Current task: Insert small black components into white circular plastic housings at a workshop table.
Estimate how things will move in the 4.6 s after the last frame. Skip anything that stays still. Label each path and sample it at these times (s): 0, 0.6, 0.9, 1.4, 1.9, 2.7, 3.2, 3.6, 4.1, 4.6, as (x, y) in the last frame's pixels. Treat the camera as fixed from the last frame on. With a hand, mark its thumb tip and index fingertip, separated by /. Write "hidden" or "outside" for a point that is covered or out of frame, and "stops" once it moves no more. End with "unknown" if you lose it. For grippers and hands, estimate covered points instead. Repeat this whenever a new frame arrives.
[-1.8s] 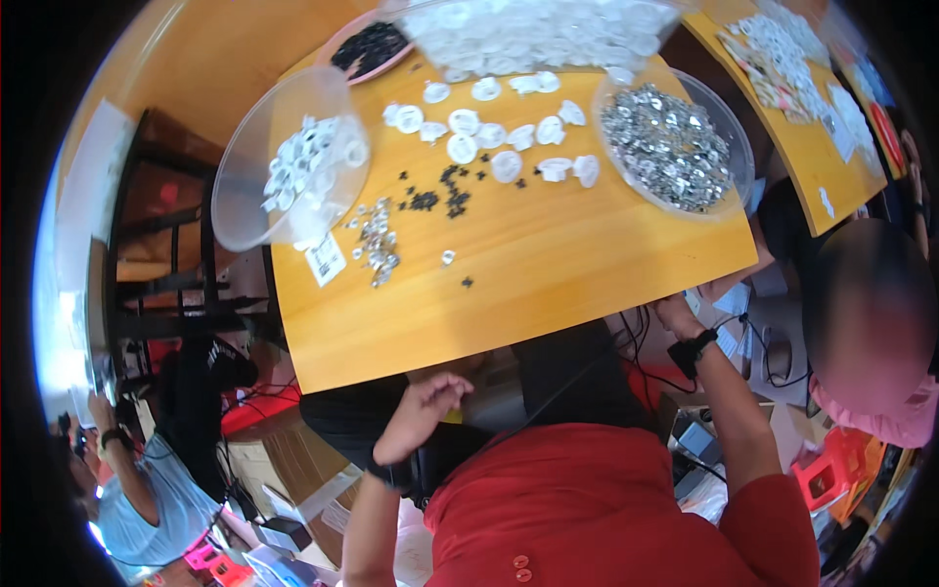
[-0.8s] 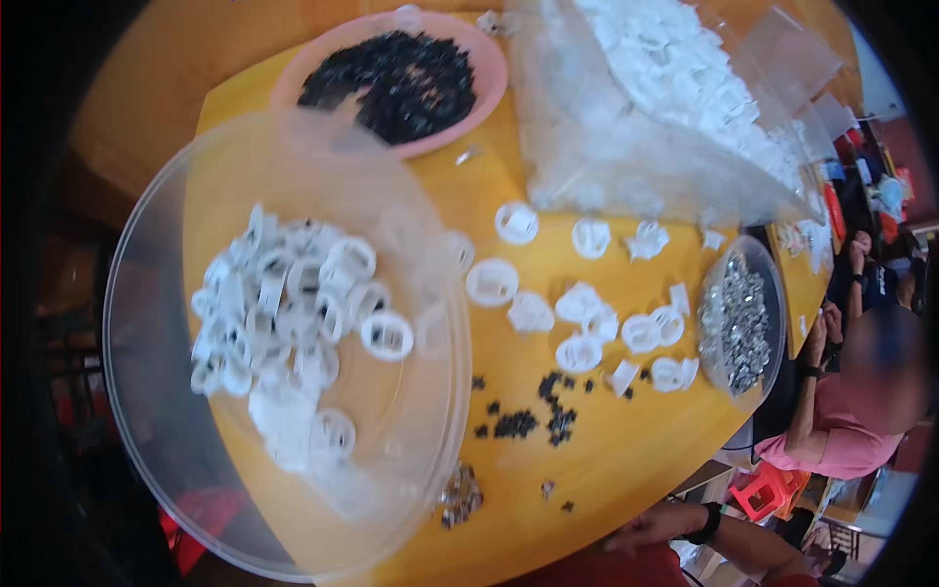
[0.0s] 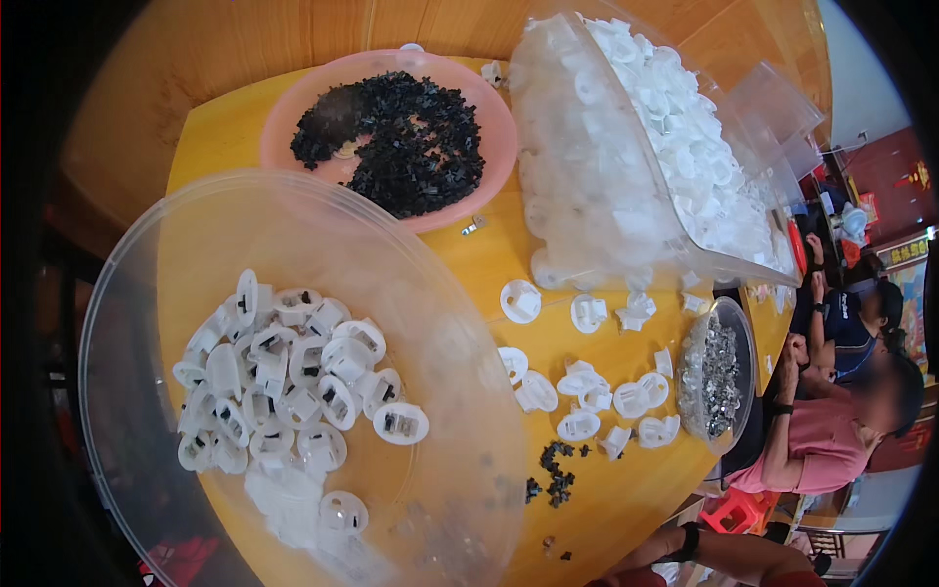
left hand: (467, 473)/(470, 476) (451, 551)/(450, 551) outside (530, 518)/(516, 530) outside/(505, 548) outside/(517, 556) outside outside outside outside/(498, 585)
right hand: (598, 572)/(589, 571) outside (614, 561)/(585, 562) (645, 468)/(600, 431) outside outside outside (514, 535)/(513, 529) (467, 516)/(465, 509) outside

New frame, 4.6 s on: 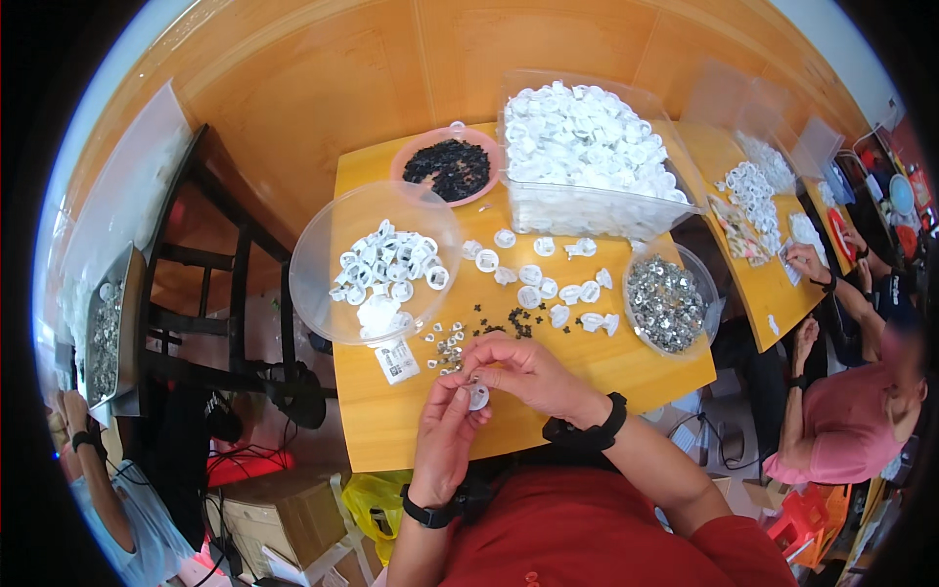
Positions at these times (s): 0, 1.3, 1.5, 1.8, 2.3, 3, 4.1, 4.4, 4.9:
white circular plastic housing: (475, 395) (483, 414) (484, 412) (488, 405) (486, 405) (492, 405) (483, 394) stops
small silver metal clip: (474, 380) (485, 392) (479, 394) (488, 392) (496, 405) (497, 405) hidden hidden hidden
left hand: (459, 390)/(466, 380) (475, 403)/(477, 402) (477, 401)/(481, 401) (483, 406)/(485, 389) (499, 422)/(475, 392) (497, 424)/(480, 392) (475, 401)/(477, 381) stops
right hand: (476, 373)/(468, 373) (492, 396)/(497, 391) (493, 397)/(497, 392) (503, 389)/(505, 389) (513, 405)/(517, 400) (513, 410)/(514, 404) (500, 394)/(503, 392) (500, 395)/(502, 393) (499, 402)/(503, 394)

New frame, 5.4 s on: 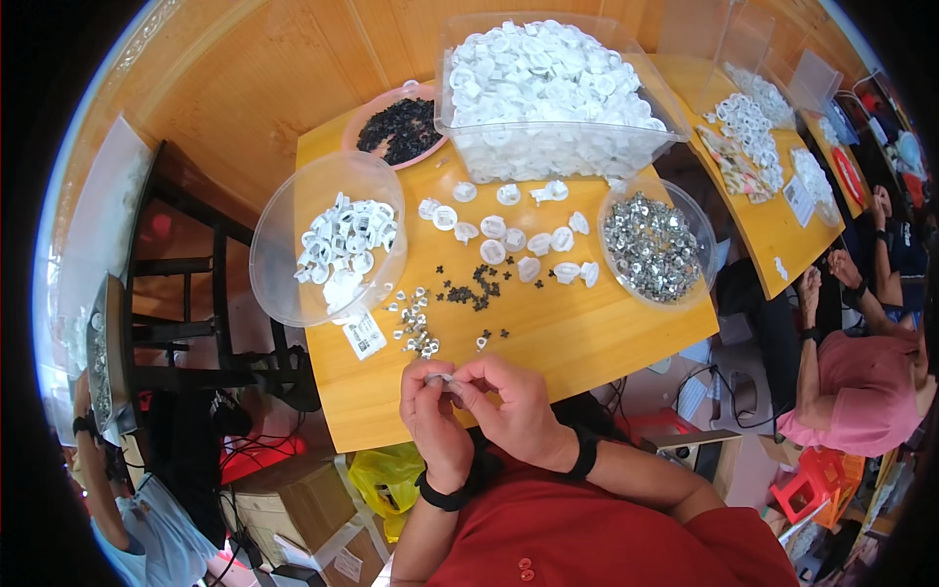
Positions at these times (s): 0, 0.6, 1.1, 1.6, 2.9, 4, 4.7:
white circular plastic housing: (442, 382) (448, 366) (453, 365) (430, 392) (454, 382) (456, 383) (461, 385)
left hand: (431, 378)/(442, 367) (448, 374)/(444, 350) (447, 369)/(449, 348) (432, 396)/(430, 375) (443, 385)/(446, 361) (444, 376)/(453, 366) (482, 367)/(486, 364)
right hand: (461, 384)/(463, 379) (470, 374)/(473, 365) (472, 366)/(475, 362) (452, 395)/(454, 389) (518, 336)/(517, 331) (506, 363)/(503, 354) (502, 366)/(503, 357)

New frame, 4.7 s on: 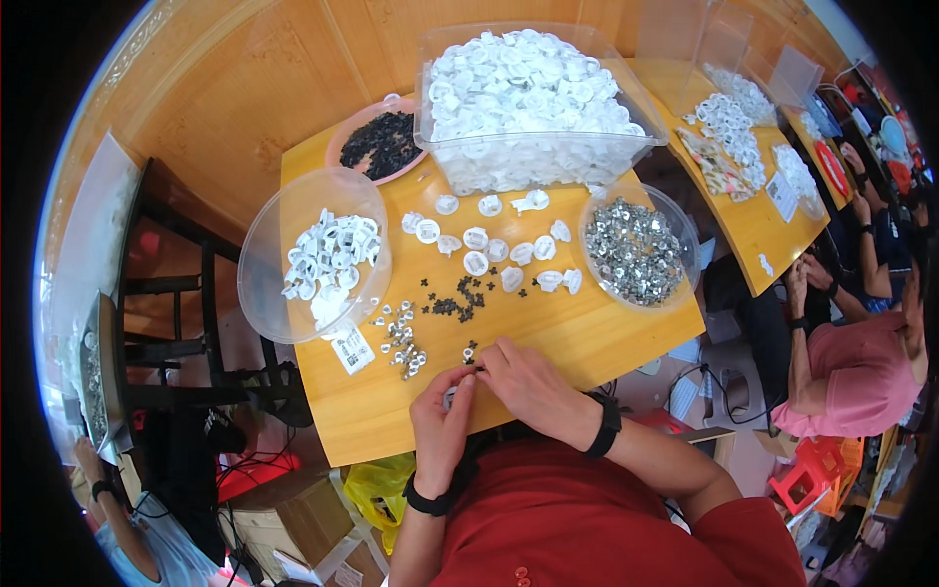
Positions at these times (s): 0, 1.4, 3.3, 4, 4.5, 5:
small black cross-shaped component: (478, 368) (476, 386) (461, 385) (461, 381) (459, 378) hidden
left hand: (470, 377)/(474, 374) (467, 388)/(468, 387) (445, 383)/(450, 360) (451, 392)/(444, 365) stops
right hand: (490, 375)/(491, 366) (481, 388)/(480, 391) (470, 390)/(473, 384) (472, 386)/(482, 380) (469, 379)/(473, 374) (466, 378)/(472, 373)

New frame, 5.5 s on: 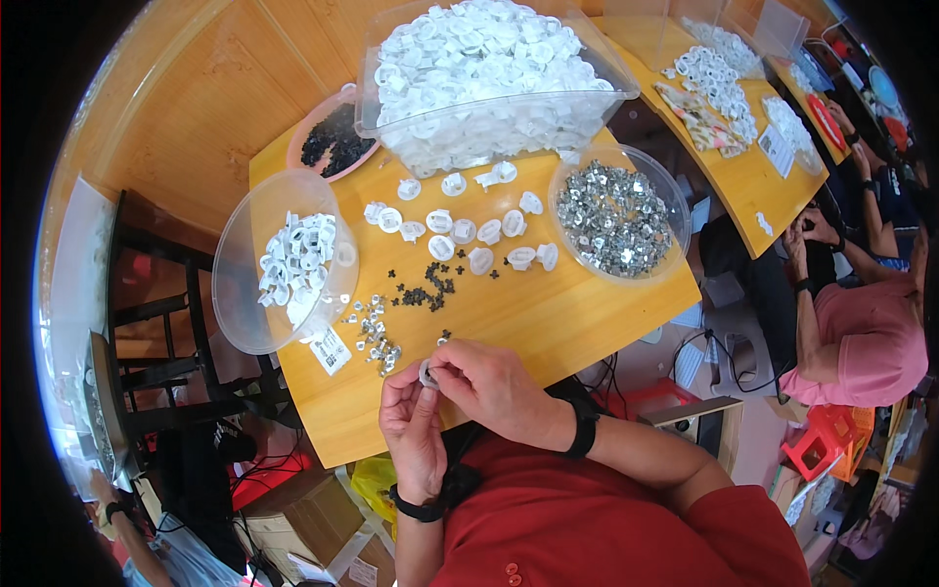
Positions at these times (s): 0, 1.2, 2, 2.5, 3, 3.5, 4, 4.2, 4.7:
small black cross-shaped component: hidden (427, 368) (428, 379) (424, 387) (432, 372) hidden hidden hidden (446, 360)
right hand: (439, 373)/(445, 367) (440, 365)/(444, 361) (439, 375)/(441, 372) (436, 388)/(439, 382) (443, 372)/(444, 369) (444, 369)/(448, 364) (444, 370)/(451, 360) (446, 371)/(454, 361) (456, 375)/(463, 357)

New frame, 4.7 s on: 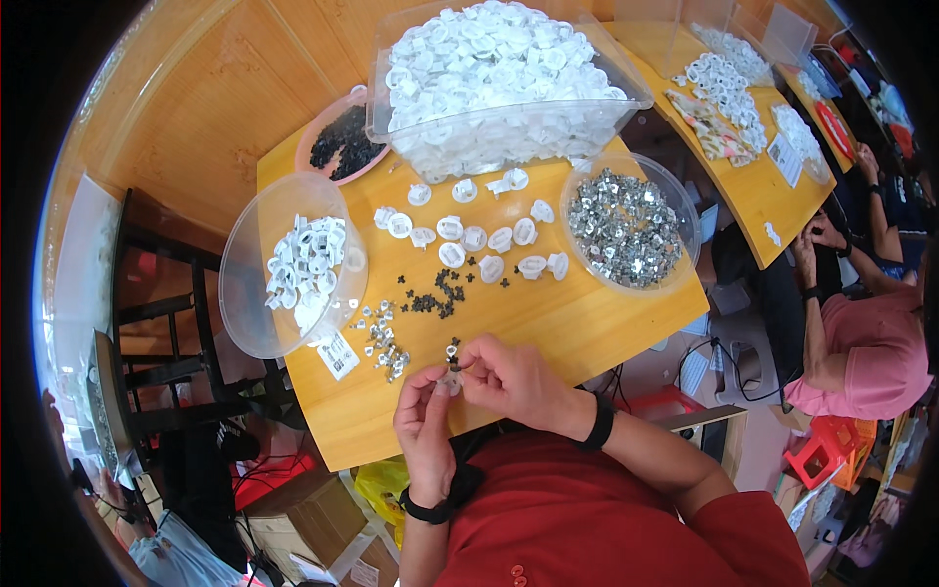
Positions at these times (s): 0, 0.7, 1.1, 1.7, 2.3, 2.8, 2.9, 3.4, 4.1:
white circular plastic housing: (449, 383) (449, 390) (448, 382) (441, 376) (442, 377) (448, 378) (426, 375) hidden hidden
white circular plastic housing: (533, 266) (533, 266) (533, 266) (533, 266) (533, 266) (533, 266) (533, 266) (526, 265) (443, 360)
left hand: (438, 385)/(438, 369) (435, 384)/(439, 375) (435, 386)/(434, 365) (438, 392)/(428, 366) (445, 396)/(433, 374) (451, 390)/(441, 371) (421, 382)/(410, 361) (389, 368)/(400, 344) (442, 370)/(442, 344)
right hand: (465, 382)/(472, 364) (460, 387)/(466, 377) (462, 381)/(472, 372) (455, 377)/(465, 371) (454, 381)/(457, 379) (465, 378)/(459, 377) (478, 369)/(472, 364) (544, 275)/(536, 261) (473, 375)/(465, 362)

